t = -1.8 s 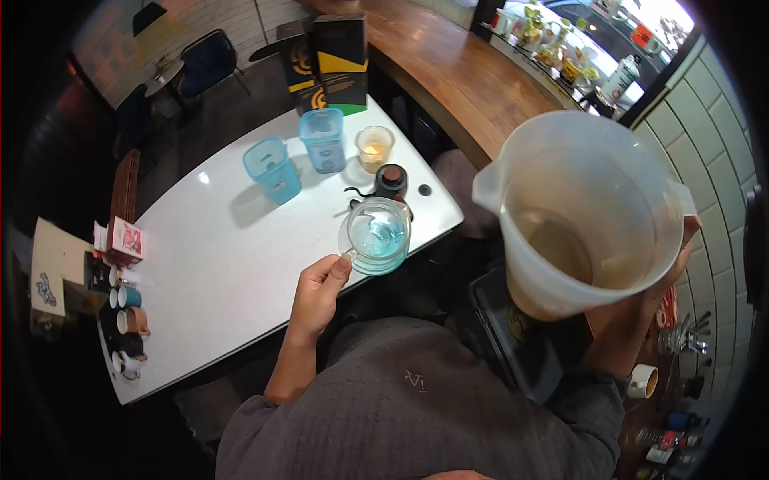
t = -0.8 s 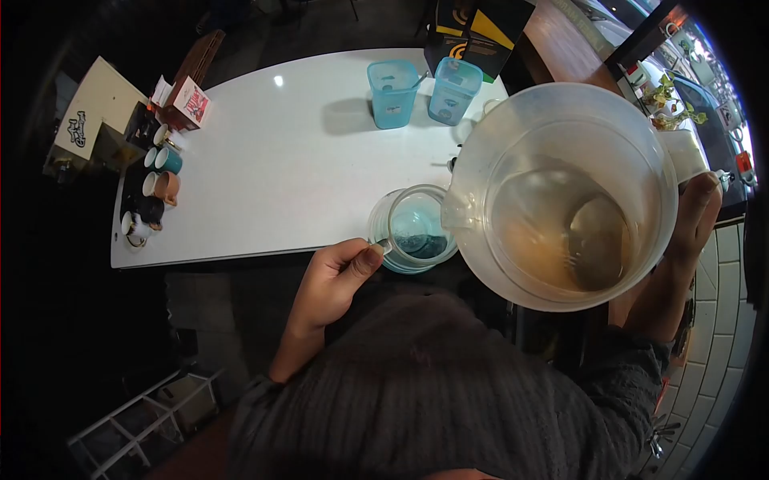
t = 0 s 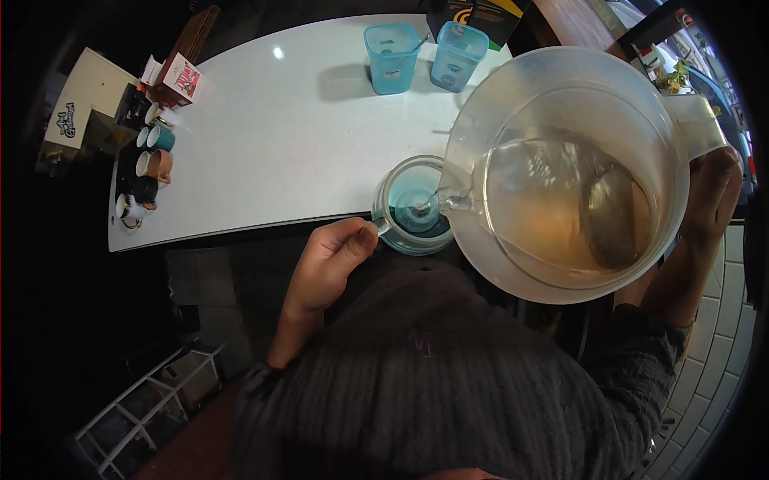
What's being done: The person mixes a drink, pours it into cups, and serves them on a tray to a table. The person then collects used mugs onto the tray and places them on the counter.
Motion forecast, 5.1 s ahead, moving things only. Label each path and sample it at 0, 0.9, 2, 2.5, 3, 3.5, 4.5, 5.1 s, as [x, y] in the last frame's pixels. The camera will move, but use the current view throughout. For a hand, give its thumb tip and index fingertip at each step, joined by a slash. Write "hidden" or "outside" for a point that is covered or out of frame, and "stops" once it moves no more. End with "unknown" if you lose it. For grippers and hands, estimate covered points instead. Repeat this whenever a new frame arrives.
large translucent plastic pitcher: [571, 180] [586, 188] [615, 206] [617, 212] [616, 222] [615, 227] [613, 232] [612, 234]
glass serving jug with handle: [416, 206] [435, 200] [486, 203] [495, 202] [496, 205] [496, 206] [495, 214] [495, 215]
left hand: [369, 230]/[378, 248] [390, 216]/[403, 229] [446, 207]/[436, 235] [459, 209]/[450, 235] [458, 211]/[448, 236] [458, 211]/[447, 236] [458, 217]/[443, 246] [460, 219]/[445, 245]
right hand: [726, 129]/[681, 140] [728, 154]/[687, 184] [738, 203]/[698, 232] [736, 214]/[704, 239] [732, 228]/[704, 248] [730, 233]/[702, 248] [726, 245]/[700, 245] [725, 245]/[700, 237]

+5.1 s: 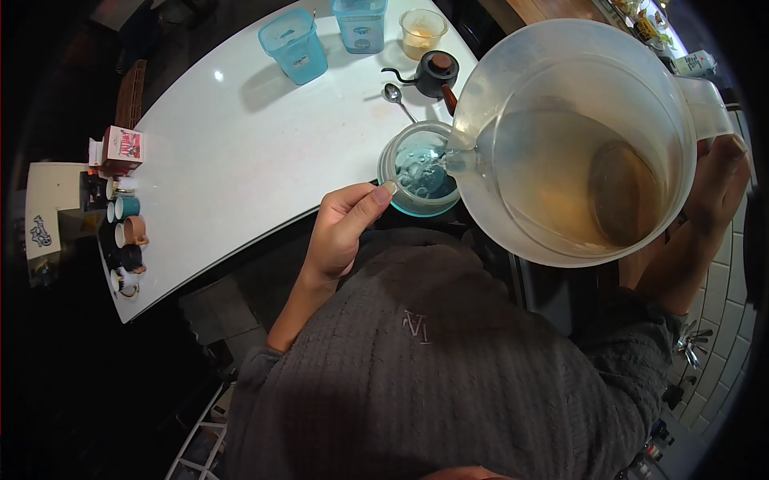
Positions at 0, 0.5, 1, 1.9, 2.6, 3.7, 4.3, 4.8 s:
large translucent plastic pitcher: [578, 148] [578, 143] [576, 142] [575, 138] [576, 133] [582, 141] [591, 155] [634, 167]
glass serving jug with handle: [422, 169] [420, 162] [418, 162] [420, 157] [427, 154] [430, 161] [442, 167] [477, 163]
left hand: [379, 188]/[377, 220] [379, 183]/[377, 215] [378, 179]/[376, 211] [384, 176]/[382, 205] [390, 172]/[390, 202] [394, 177]/[394, 207] [402, 182]/[402, 209] [425, 176]/[419, 206]
right hand: [727, 131]/[691, 126] [726, 128]/[689, 115] [726, 128]/[686, 107] [718, 114]/[678, 92] [713, 108]/[681, 87] [722, 129]/[685, 101] [731, 151]/[692, 122] [748, 209]/[716, 168]

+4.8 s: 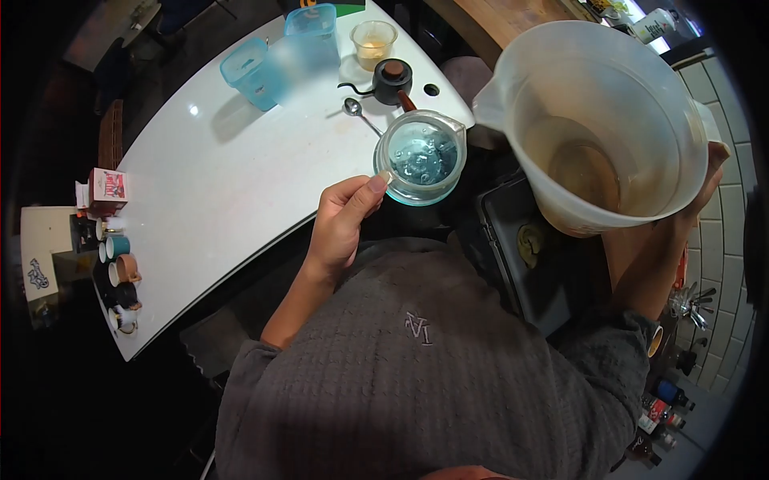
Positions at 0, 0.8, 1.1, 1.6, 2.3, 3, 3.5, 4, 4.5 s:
large translucent plastic pitcher: [595, 134] [672, 168] [669, 169] [661, 166] stops
glass serving jug with handle: [419, 157] [448, 148] [446, 146] [407, 154] [252, 179] [253, 161] stops
long metal spoon: [367, 121] [367, 121] [367, 121] [367, 121] [362, 121] [304, 102] [238, 144] [231, 160] [229, 162]
left hand: [376, 179]/[376, 209] [406, 158]/[400, 190] [409, 156]/[405, 189] [372, 177]/[374, 207] [233, 195]/[235, 216] [235, 177]/[240, 197] [204, 209]/[224, 210] [191, 233]/[211, 242] [202, 227]/[203, 232]
right hand: [724, 148]/[683, 117] [730, 223]/[709, 212] [723, 235]/[702, 221] [710, 249]/[708, 254] [371, 139]/[388, 136] [344, 92]/[335, 92] [242, 139]/[240, 137] [234, 147]/[235, 147] [233, 155]/[234, 154]

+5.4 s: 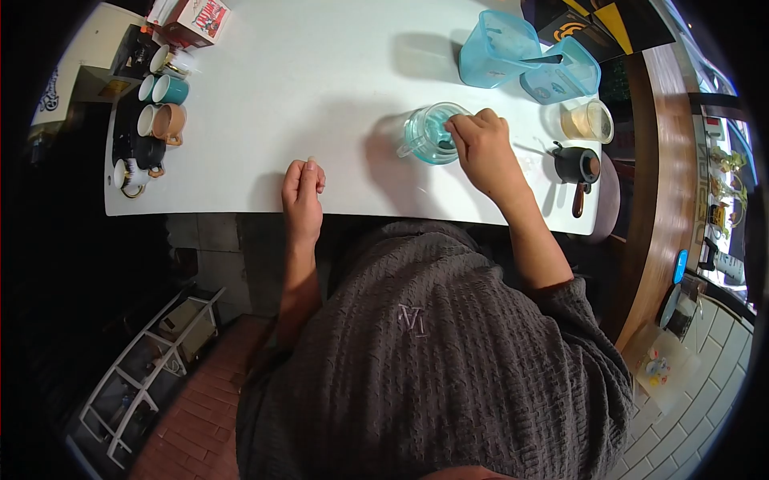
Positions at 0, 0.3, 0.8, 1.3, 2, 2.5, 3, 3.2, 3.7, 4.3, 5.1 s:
glass serving jug with handle: [436, 133] [436, 133] [436, 133] [436, 133] [436, 133] [439, 135] [451, 138] [448, 138] [446, 138] [446, 138] [458, 143]
long metal spoon: [447, 139] [437, 132] [453, 134] [445, 123] [482, 152] [535, 170] stops
left hand: [311, 163]/[316, 179] [316, 158]/[325, 171] [329, 162]/[336, 163] [332, 161]/[341, 162] [368, 146]/[376, 153] [403, 153]/[402, 147] [437, 175]/[432, 170] [441, 185]/[437, 177] [386, 182]/[390, 180] [262, 188]/[275, 185] [228, 181]/[240, 177]
right hand: [449, 131]/[453, 130] [444, 133]/[443, 128] [456, 125]/[458, 123] [454, 133]/[453, 128] [499, 179]/[503, 169] [545, 190]/[544, 185] [542, 191]/[544, 191] [539, 190]/[542, 188] [539, 190]/[542, 186] [405, 202]/[432, 173] [489, 150]/[488, 129]

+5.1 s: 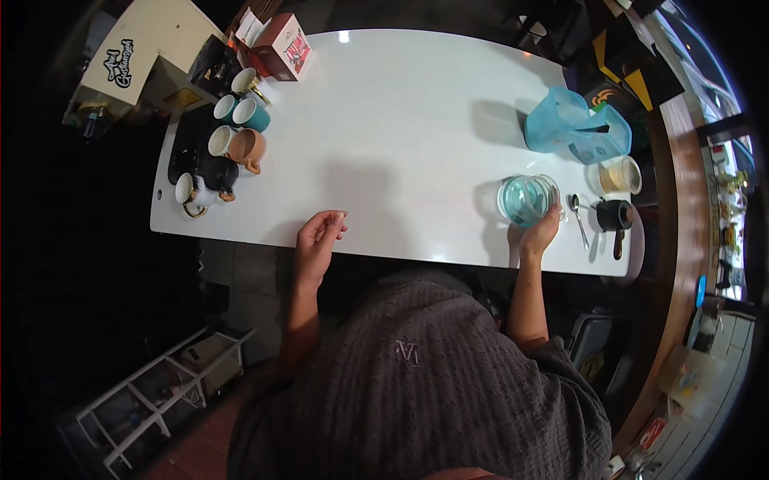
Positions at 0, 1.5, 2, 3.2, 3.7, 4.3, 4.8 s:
glass serving jug with handle: [527, 200] [436, 166] [430, 201] [471, 148] [446, 135] [421, 98] [359, 109]
teal cup with white inside: [251, 115] [251, 115] [251, 114] [288, 190] [284, 225] [331, 205] [335, 188]
left hand: [338, 215]/[347, 214] [275, 203]/[280, 202] [259, 119]/[231, 116] [304, 194]/[271, 167] [304, 233]/[270, 198] [345, 232]/[319, 177] [345, 222]/[325, 165]
right hand: [557, 206]/[552, 189] [452, 160]/[455, 133] [450, 193]/[467, 163] [495, 135]/[500, 107] [469, 119]/[460, 85] [433, 67]/[398, 34] [350, 89]/[308, 38]

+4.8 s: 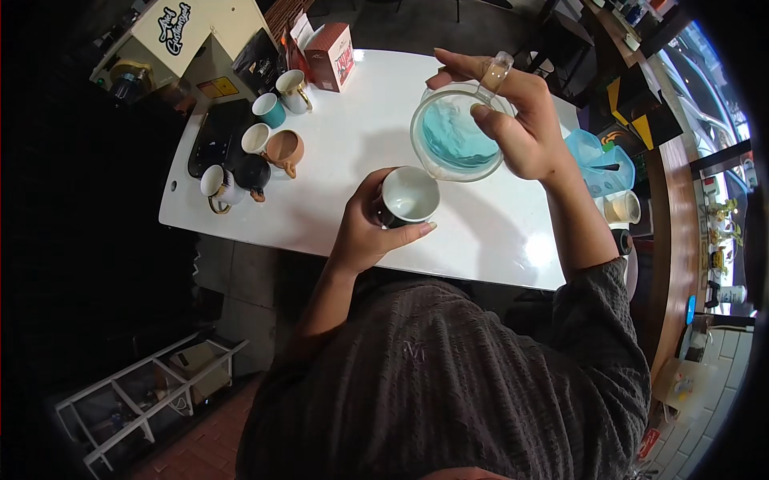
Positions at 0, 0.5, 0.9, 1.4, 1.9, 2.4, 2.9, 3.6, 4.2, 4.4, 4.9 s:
glass serving jug with handle: [460, 131] [445, 128] [452, 132] [465, 134] [472, 132] [474, 128] [470, 129] [469, 130] [486, 135] [494, 140] [496, 151]
teal cup with white inside: [406, 198] [405, 196] [416, 199] [429, 198] [437, 197] [440, 194] [437, 192] [435, 191] [449, 195] [452, 197] [451, 205]
left hand: [426, 229]/[407, 175] [423, 227]/[407, 172] [437, 230]/[417, 172] [446, 230]/[425, 173] [455, 227]/[433, 172] [459, 224]/[435, 168] [455, 224]/[432, 166] [453, 228]/[433, 166] [464, 227]/[443, 167] [468, 226]/[445, 168] [469, 233]/[443, 174]
right hand: [485, 115]/[446, 59] [467, 117]/[422, 47] [473, 125]/[427, 57] [478, 129]/[428, 59] [484, 127]/[437, 61] [488, 123]/[440, 57] [485, 123]/[440, 58] [486, 124]/[442, 61] [499, 129]/[452, 62] [507, 134]/[458, 63] [510, 143]/[459, 70]

